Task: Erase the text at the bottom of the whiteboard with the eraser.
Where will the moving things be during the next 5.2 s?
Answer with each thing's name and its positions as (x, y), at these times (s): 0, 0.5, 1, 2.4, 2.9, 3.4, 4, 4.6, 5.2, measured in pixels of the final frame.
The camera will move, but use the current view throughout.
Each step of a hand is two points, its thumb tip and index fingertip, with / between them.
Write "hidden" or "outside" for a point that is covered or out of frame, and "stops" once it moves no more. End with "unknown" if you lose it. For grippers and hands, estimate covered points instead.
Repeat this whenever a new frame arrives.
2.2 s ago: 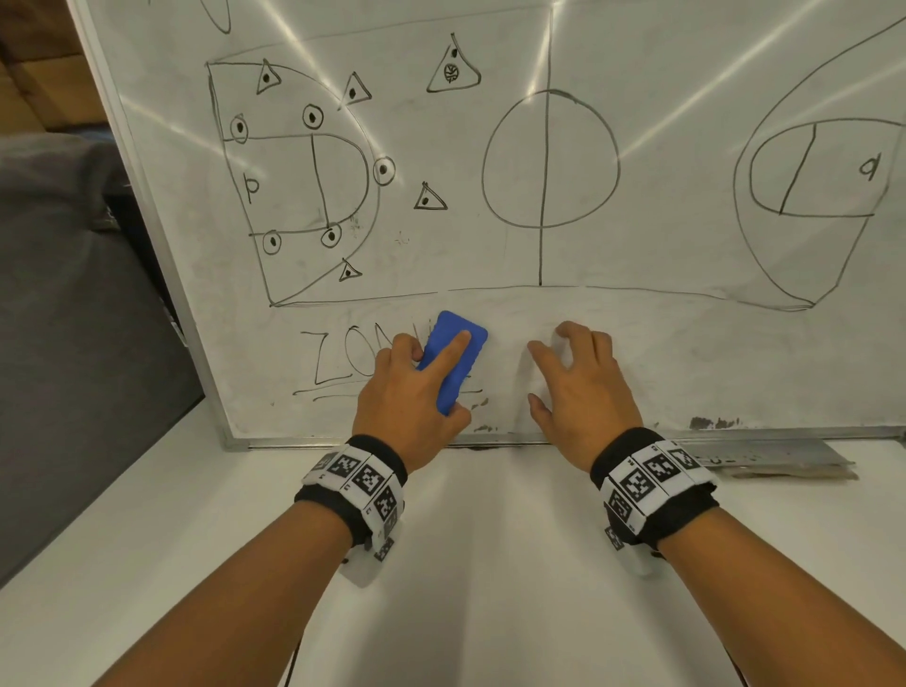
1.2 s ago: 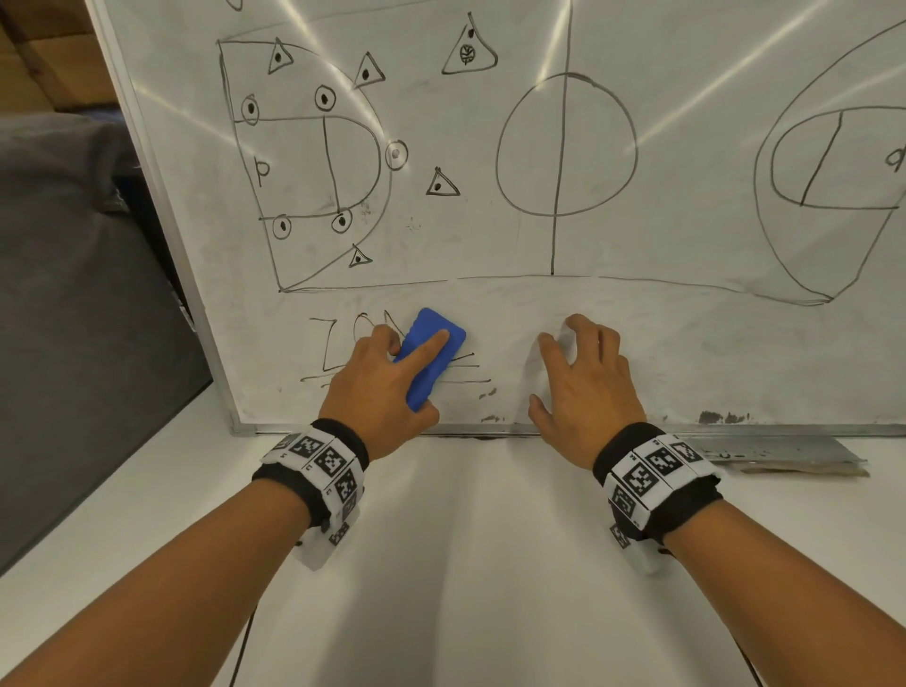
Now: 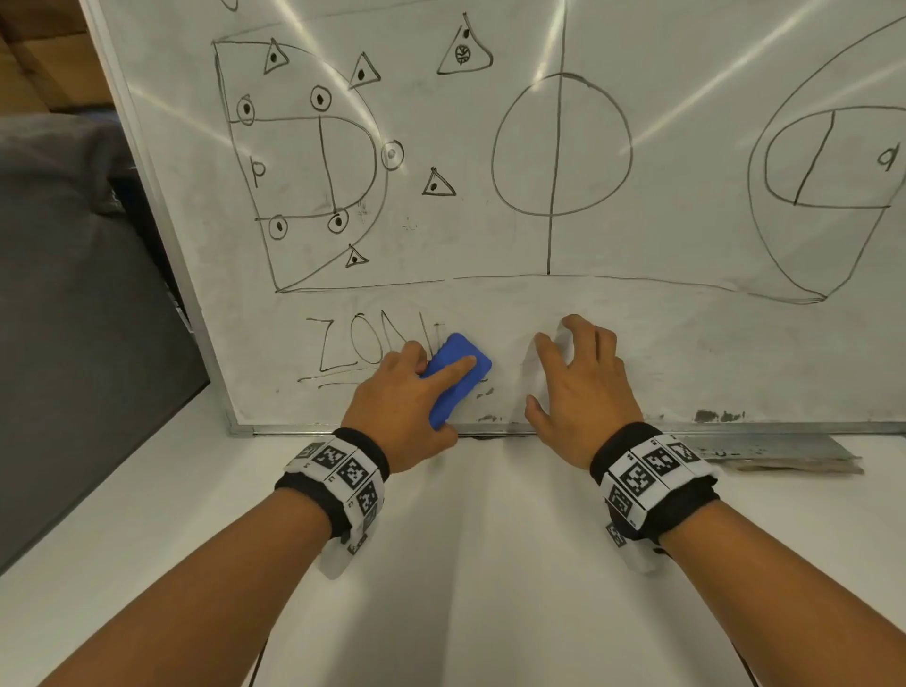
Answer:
blue whiteboard eraser: (452, 378) (438, 370) (437, 376) (463, 419) (463, 398) (471, 431) (468, 415) (417, 363) (410, 370)
left hand: (453, 428)/(464, 357) (438, 427)/(448, 353) (428, 430)/(447, 359) (490, 453)/(472, 370) (494, 436)/(468, 355) (493, 464)/(478, 386) (492, 451)/(477, 378) (448, 392)/(419, 315) (431, 405)/(414, 328)
right hand: (529, 404)/(545, 347) (529, 404)/(545, 348) (529, 405)/(545, 349) (529, 405)/(541, 359) (534, 402)/(541, 345) (536, 402)/(543, 339) (534, 402)/(543, 339) (520, 398)/(526, 335) (508, 400)/(516, 336)

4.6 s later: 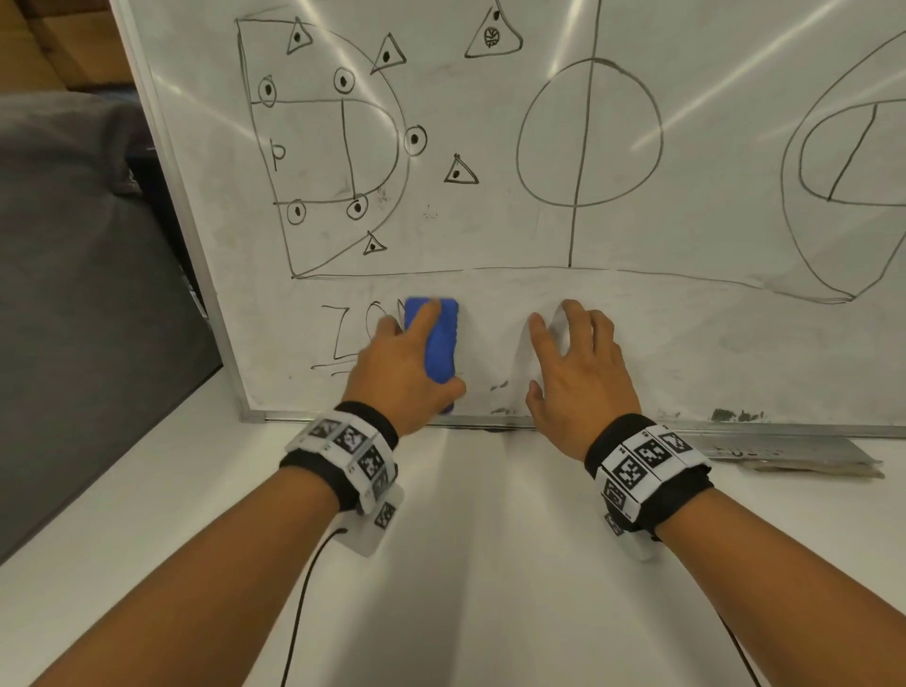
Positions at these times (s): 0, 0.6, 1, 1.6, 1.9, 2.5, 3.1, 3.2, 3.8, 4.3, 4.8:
blue whiteboard eraser: (433, 353) (426, 360) (424, 376) (439, 413) (441, 414) (407, 368) (407, 393) (405, 406) (421, 405) (415, 397) (384, 392)
left hand: (464, 383)/(436, 304) (446, 396)/(431, 317) (449, 410)/(432, 333) (463, 445)/(450, 371) (465, 446)/(453, 372) (436, 397)/(408, 323) (429, 427)/(417, 352) (426, 435)/(412, 364) (438, 437)/(425, 367) (444, 423)/(417, 357) (408, 420)/(388, 354)
right hand: (536, 391)/(544, 327) (523, 393)/(533, 328) (517, 397)/(524, 332) (517, 398)/(525, 335) (516, 396)/(524, 334) (515, 399)/(523, 335) (511, 400)/(522, 335) (512, 400)/(523, 335) (511, 400)/(523, 335) (511, 401)/(523, 336) (477, 407)/(485, 342)

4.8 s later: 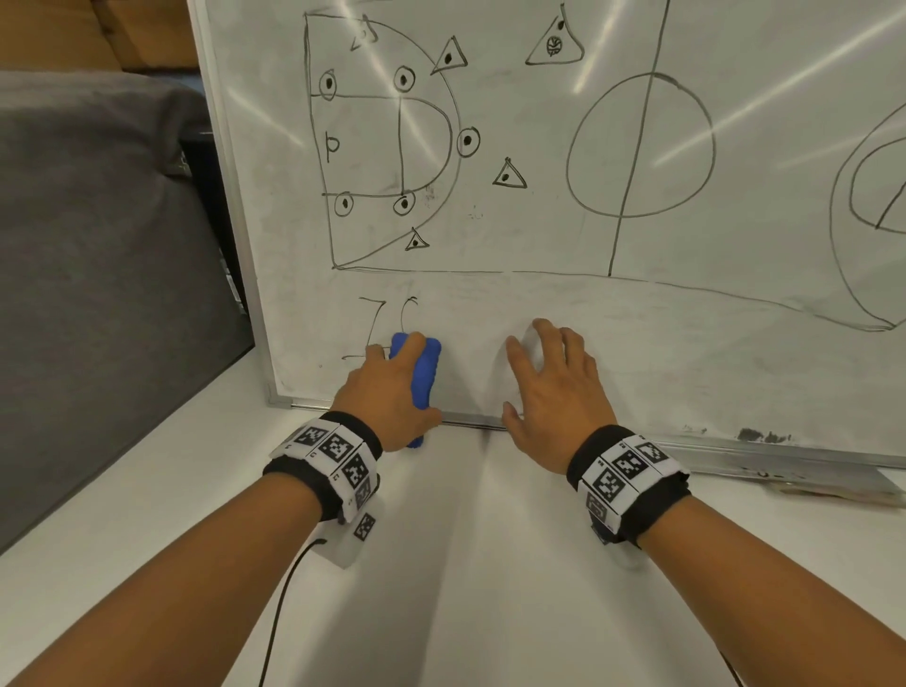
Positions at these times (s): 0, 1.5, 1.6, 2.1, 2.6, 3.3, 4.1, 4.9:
blue whiteboard eraser: (415, 387) (403, 335) (404, 340) (369, 353) (360, 396) (374, 401) (352, 413) (403, 372)
left hand: (437, 417)/(420, 349) (424, 366)/(406, 304) (422, 371)/(406, 309) (390, 383)/(372, 321) (380, 418)/(365, 358) (393, 423)/(379, 353) (367, 430)/(357, 366) (421, 397)/(407, 322)
right hand: (506, 409)/(518, 345) (483, 407)/(495, 348) (483, 407)/(495, 348) (483, 408)/(497, 349) (484, 411)/(496, 351) (486, 410)/(494, 355) stops

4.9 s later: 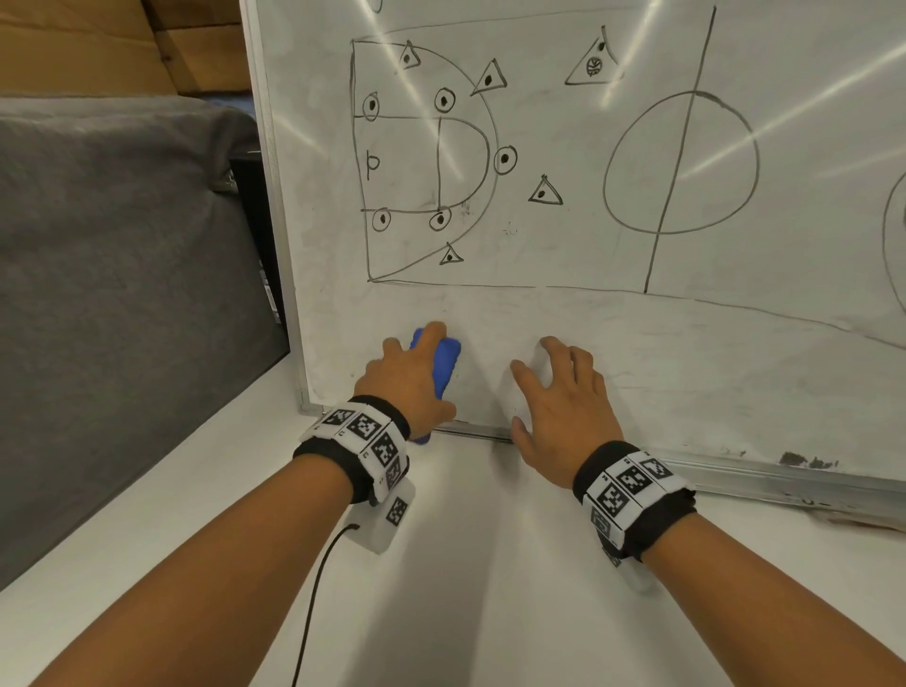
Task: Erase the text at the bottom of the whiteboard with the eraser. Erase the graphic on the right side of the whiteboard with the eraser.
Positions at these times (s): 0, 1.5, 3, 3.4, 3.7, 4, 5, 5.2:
blue whiteboard eraser: (433, 384) (371, 330) outside outside outside outside outside (863, 397)
left hand: (450, 410)/(439, 334) (396, 343)/(360, 284) (761, 420)/(788, 378) (705, 414)/(775, 369) (703, 420)/(776, 369) (700, 420)/(772, 370) (689, 418)/(753, 364) (690, 410)/(754, 357)
right hand: (518, 425)/(522, 372) (511, 426)/(519, 377) (889, 417)/outside outside outside outside (888, 383)/outside (840, 383)/(891, 342)

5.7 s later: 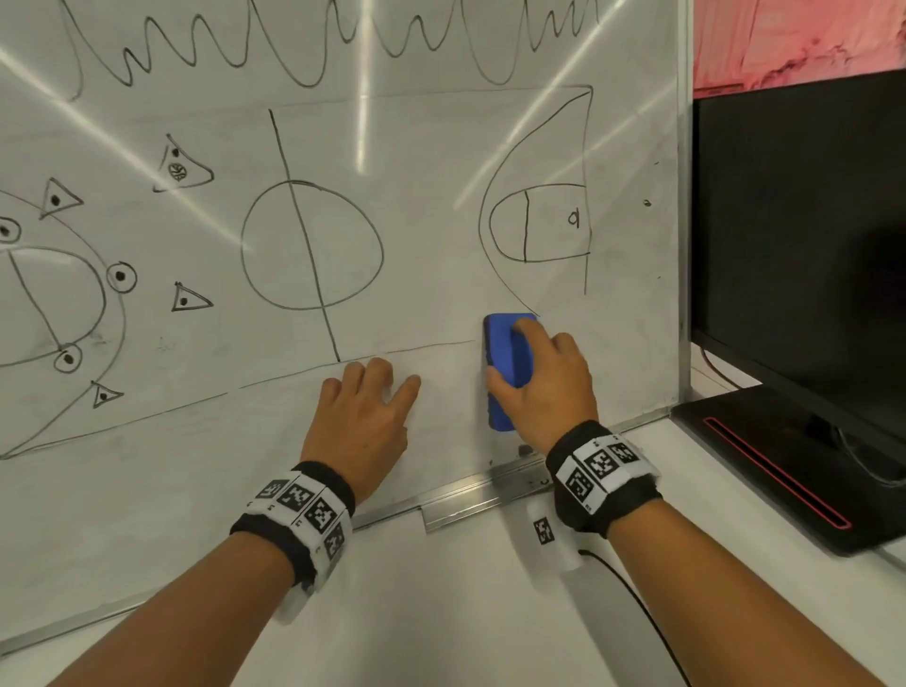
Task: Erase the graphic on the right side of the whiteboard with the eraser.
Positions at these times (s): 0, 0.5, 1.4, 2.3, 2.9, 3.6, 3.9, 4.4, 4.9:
blue whiteboard eraser: (510, 370) (462, 384) (424, 390) (353, 428) (307, 419) (273, 394) (244, 400) (197, 431) (130, 448)
left hand: (388, 439)/(401, 387) (350, 447)/(341, 403) (321, 487)/(317, 411) (277, 504)/(270, 429) (256, 506)/(252, 434) (203, 508)/(196, 452) (152, 504)/(129, 456) (76, 508)/outside (58, 519)/outside
right hand: (490, 370)/(516, 325) (442, 385)/(464, 339) (403, 400)/(420, 347) (329, 437)/(345, 378) (283, 432)/(298, 373) (294, 425)/(248, 394) (266, 432)/(223, 401) (216, 459)/(169, 427) (158, 476)/(107, 444)

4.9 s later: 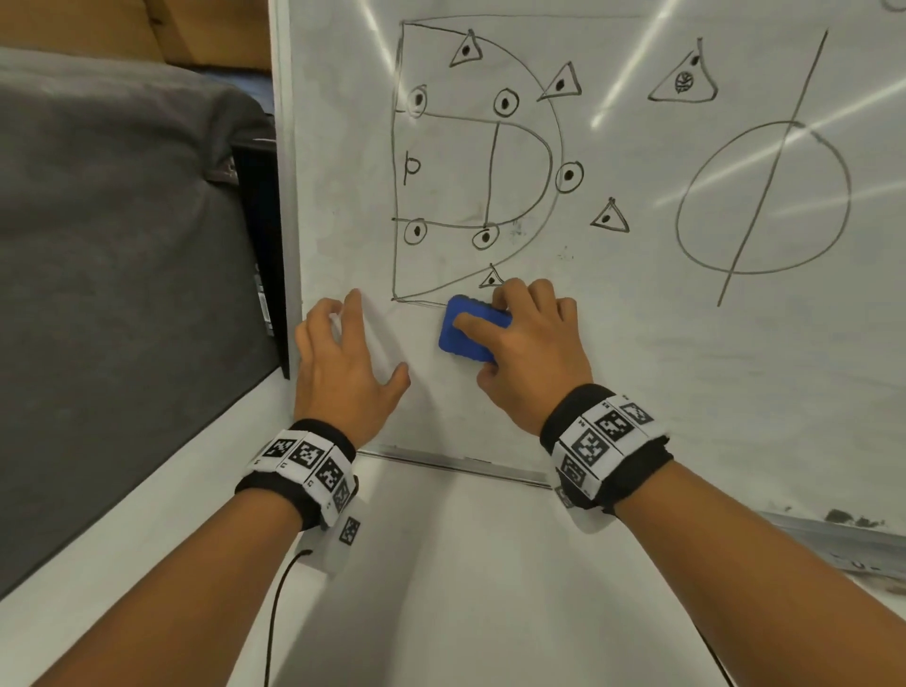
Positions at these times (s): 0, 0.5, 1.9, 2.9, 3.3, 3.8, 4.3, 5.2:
blue whiteboard eraser: (486, 333) (443, 332) (418, 325) (457, 331) (486, 313) (480, 307) (507, 325) (490, 309)
left hand: (405, 365)/(352, 296) (399, 378)/(358, 300) (304, 248)/(305, 278) (347, 256)/(307, 270) (346, 257)/(306, 271) (360, 256)/(285, 223) (441, 334)/(367, 214) (434, 342)/(352, 226)
right hand: (495, 366)/(472, 321) (454, 367)/(431, 325) (436, 353)/(410, 321) (471, 362)/(445, 322) (493, 353)/(477, 304) (490, 345)/(469, 299) (515, 364)/(499, 314) (494, 350)/(480, 299)

